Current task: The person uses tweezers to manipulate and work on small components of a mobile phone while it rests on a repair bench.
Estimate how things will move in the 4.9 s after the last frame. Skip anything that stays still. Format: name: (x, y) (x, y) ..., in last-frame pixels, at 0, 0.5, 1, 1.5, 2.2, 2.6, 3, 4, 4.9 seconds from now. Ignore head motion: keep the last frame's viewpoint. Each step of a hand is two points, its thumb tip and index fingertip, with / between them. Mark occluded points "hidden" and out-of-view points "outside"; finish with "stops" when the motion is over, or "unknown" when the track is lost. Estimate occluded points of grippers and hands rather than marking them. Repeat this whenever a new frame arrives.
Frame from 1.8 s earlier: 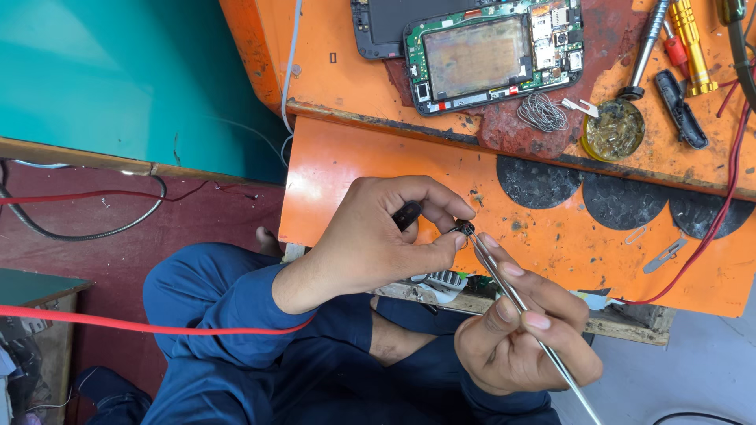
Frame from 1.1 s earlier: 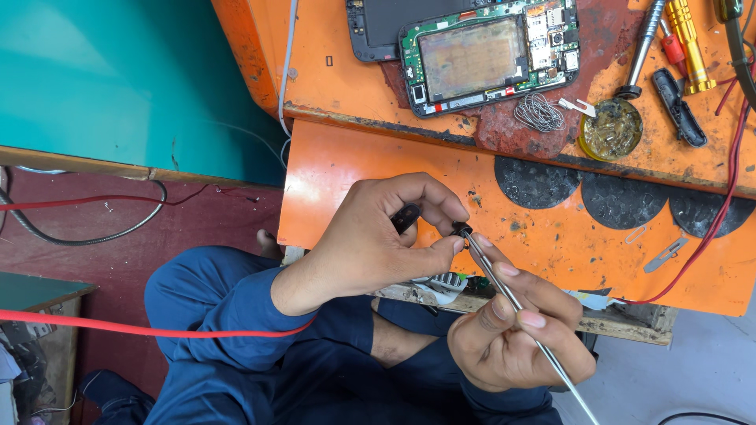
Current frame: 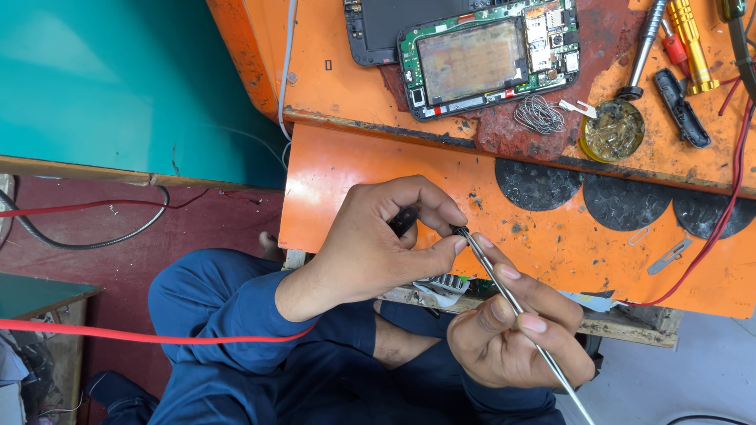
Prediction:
metal tweezers: (527, 325) (543, 324) (541, 323) (543, 324) (540, 322) (530, 319) (535, 317) (524, 316) (520, 316)
left hand: (456, 248)/(453, 223) (456, 250)/(451, 222) (452, 245)/(451, 223) (452, 243)/(451, 223) (450, 244)/(459, 217) (446, 249)/(453, 223) (449, 246)/(456, 221) (444, 237)/(450, 219) (444, 240)/(452, 217)
right hand: (512, 303)/(542, 315) (515, 293)/(546, 302) (512, 290)/(544, 300) (506, 289)/(538, 293) (503, 290)/(535, 294) (504, 293)/(535, 297) (504, 286)/(535, 293) (495, 289)/(527, 295) (490, 286)/(524, 295)

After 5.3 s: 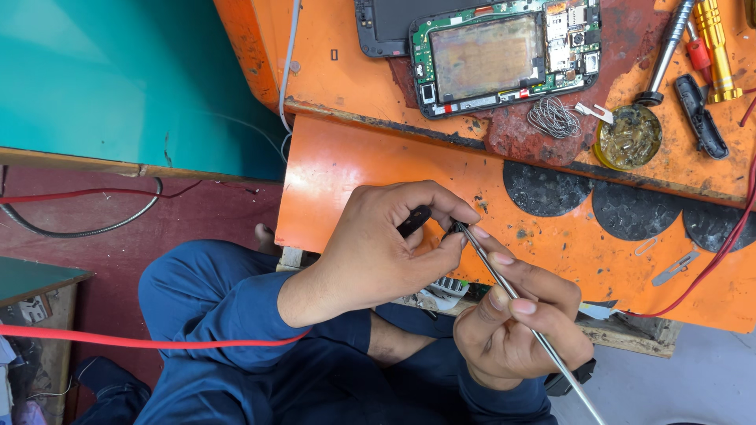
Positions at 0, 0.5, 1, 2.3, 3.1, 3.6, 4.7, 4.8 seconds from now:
metal tweezers: (533, 326) (527, 323) (490, 329) (479, 333) (475, 329) (477, 331) (468, 344) (470, 346)
small black plastic phone part: (417, 218) (417, 219) (411, 226) (410, 236) (411, 236) (416, 236) (408, 242) (410, 245)
red multi-lead power cable: (201, 345) (201, 345) (201, 345) (201, 345) (201, 345) (201, 345) (240, 355) (289, 377)
left hand: (456, 242)/(464, 219) (462, 246)/(467, 217) (450, 263)/(467, 232) (447, 268)/(465, 248) (447, 268)/(468, 247) (448, 269)/(470, 248) (444, 281)/(468, 257) (443, 282)/(466, 259)
right hand: (499, 291)/(533, 301) (492, 283)/(529, 293) (473, 302)/(497, 319) (455, 333)/(469, 335) (531, 336)/(569, 350) (422, 357)/(425, 356) (362, 307)/(352, 308) (364, 320)/(354, 324)

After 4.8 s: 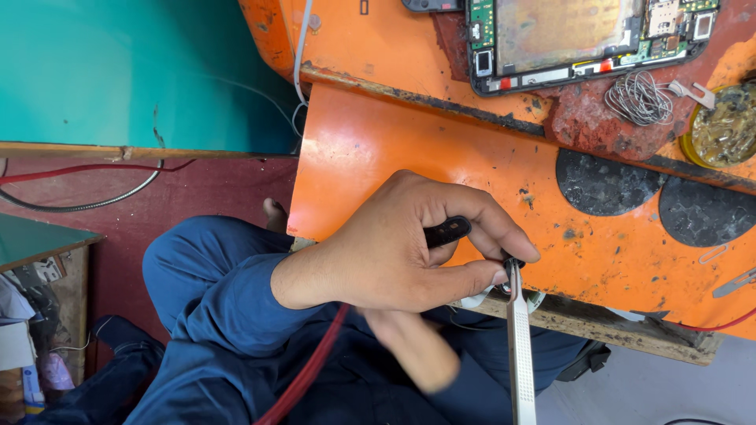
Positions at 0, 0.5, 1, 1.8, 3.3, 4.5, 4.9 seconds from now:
red multi-lead power cable: (307, 372) (449, 370) (270, 395) (271, 331) (273, 321) (265, 319) (270, 310)
right hand: (380, 299)/(369, 303) (430, 365)/(426, 337) (438, 374)/(434, 344) (433, 371)/(424, 343) (427, 316)/(427, 286) (413, 289)/(429, 280) (434, 283)/(440, 275)

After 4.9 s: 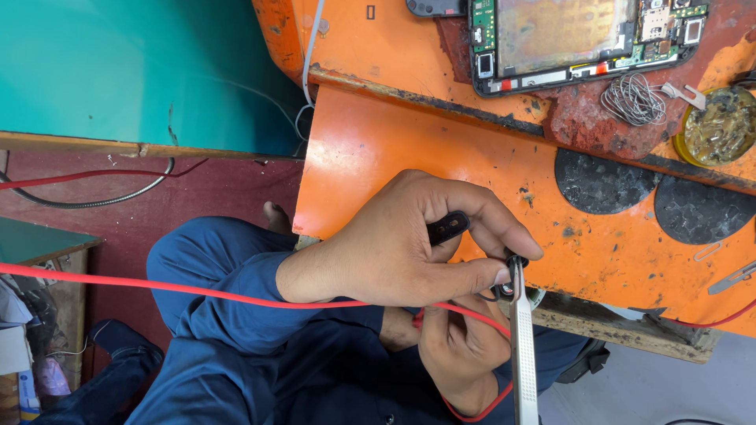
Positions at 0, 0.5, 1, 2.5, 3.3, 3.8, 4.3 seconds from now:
red multi-lead power cable: (278, 305) (276, 304) (277, 305) (277, 302) (282, 317) (277, 334) (276, 331)
right hand: (434, 285)/(440, 278) (433, 287)/(431, 277) (432, 289)/(426, 286) (417, 287)/(425, 282) (395, 318)/(410, 305) (340, 393)/(316, 366) (406, 329)/(406, 331)

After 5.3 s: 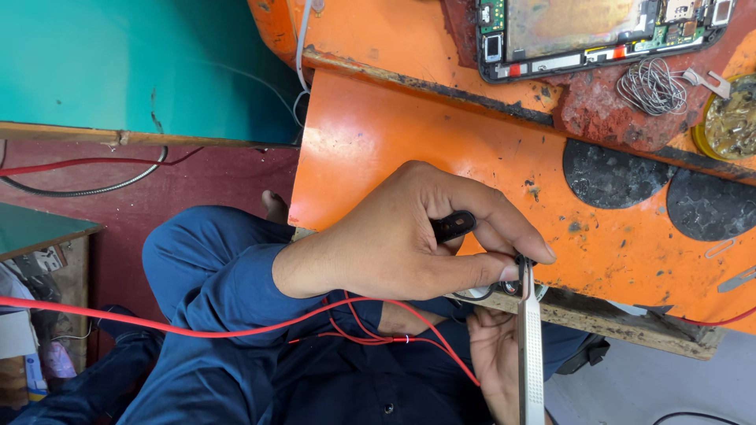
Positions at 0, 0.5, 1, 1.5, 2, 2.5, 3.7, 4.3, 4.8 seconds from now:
right hand: (528, 296)/(507, 287) (507, 346)/(507, 325) (552, 288)/(586, 275) (525, 247)/(540, 227) (527, 250)/(540, 225) (530, 253)/(536, 230) (530, 254)/(542, 231) (537, 260)/(555, 231) (498, 256)/(528, 249)

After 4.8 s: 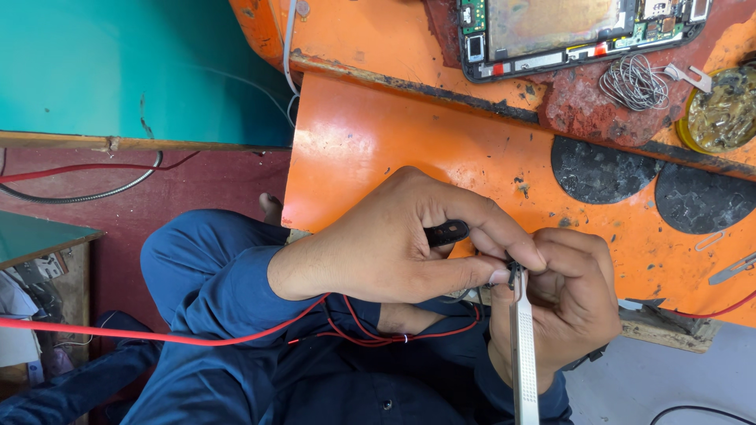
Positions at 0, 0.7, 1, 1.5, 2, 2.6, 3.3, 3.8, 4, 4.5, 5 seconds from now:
metal tweezers: (524, 357) (524, 356) (523, 356) (521, 359) (531, 353) (552, 354) (557, 354) (563, 348) (569, 345) stops
left hand: (497, 277)/(519, 269) (495, 275)/(518, 269) (496, 276)/(517, 271) (492, 279)/(516, 264) (490, 267)/(511, 248) (498, 271)/(520, 248) (499, 269)/(523, 247) (496, 266)/(521, 245) (500, 264)/(525, 246) (493, 267)/(519, 246) (488, 267)/(516, 247)
right hand: (495, 257)/(526, 248) (504, 264)/(552, 247) (533, 277)/(598, 274) (498, 311)/(527, 325) (500, 302)/(539, 310) (533, 318)/(568, 324) (540, 326)/(576, 330) (538, 308)/(571, 315) (543, 311)/(578, 316) (552, 313)/(591, 318) (548, 302)/(586, 311)

